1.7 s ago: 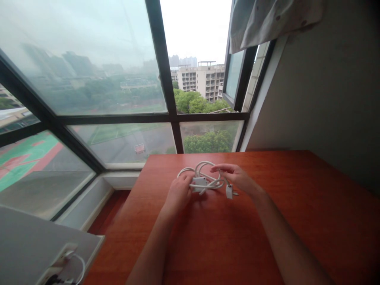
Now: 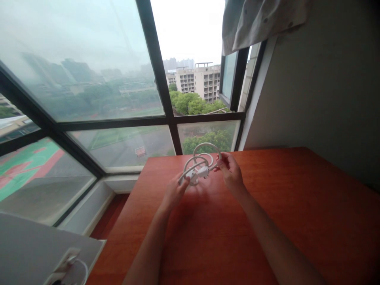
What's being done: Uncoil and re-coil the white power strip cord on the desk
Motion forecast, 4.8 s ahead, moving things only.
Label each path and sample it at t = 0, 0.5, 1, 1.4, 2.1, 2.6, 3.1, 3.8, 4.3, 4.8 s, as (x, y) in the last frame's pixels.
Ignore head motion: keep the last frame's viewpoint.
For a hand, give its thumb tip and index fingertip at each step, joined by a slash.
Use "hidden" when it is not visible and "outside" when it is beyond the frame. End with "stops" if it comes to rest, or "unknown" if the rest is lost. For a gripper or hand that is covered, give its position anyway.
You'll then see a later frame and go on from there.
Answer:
white power strip with cord: (199, 170) (201, 179) (191, 173) (183, 173) (177, 173) (177, 172) (180, 172) (181, 173) (181, 173) (183, 175)
left hand: (189, 177)/(192, 175) (195, 187)/(196, 177) (183, 177)/(185, 176) (170, 171)/(178, 173) (163, 173)/(172, 172) (162, 172)/(172, 171) (168, 171)/(177, 170) (169, 171)/(177, 173) (167, 171)/(176, 173) (169, 171)/(180, 174)
right hand: (219, 160)/(218, 157) (221, 161)/(217, 158) (247, 149)/(245, 148) (242, 152)/(242, 150) (216, 164)/(217, 163) (212, 169)/(214, 167) (212, 169)/(214, 168) (204, 180)/(207, 175) (210, 170)/(213, 167) (198, 182)/(199, 178)

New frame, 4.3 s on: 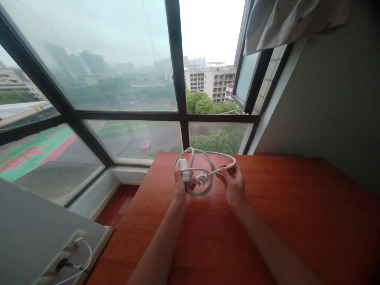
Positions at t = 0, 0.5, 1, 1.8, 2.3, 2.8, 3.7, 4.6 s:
right hand: (223, 170)/(226, 167) (209, 181)/(211, 177) (211, 179)/(210, 177) (210, 182)/(210, 178) (210, 190)/(207, 185) (205, 196)/(201, 187) (209, 180)/(213, 177) (211, 181)/(212, 170)

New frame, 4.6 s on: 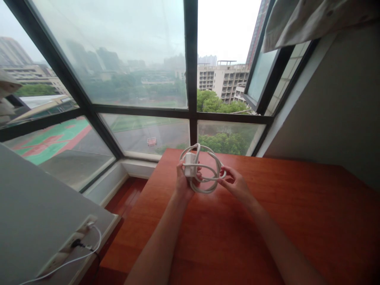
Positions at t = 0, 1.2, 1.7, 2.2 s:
white power strip with cord: (197, 167) (206, 168) (194, 165) (191, 168)
left hand: (183, 161)/(198, 162) (207, 177)/(202, 167) (204, 174)/(198, 163) (210, 180)/(212, 165)
right hand: (219, 179)/(220, 169) (213, 182)/(215, 173) stops

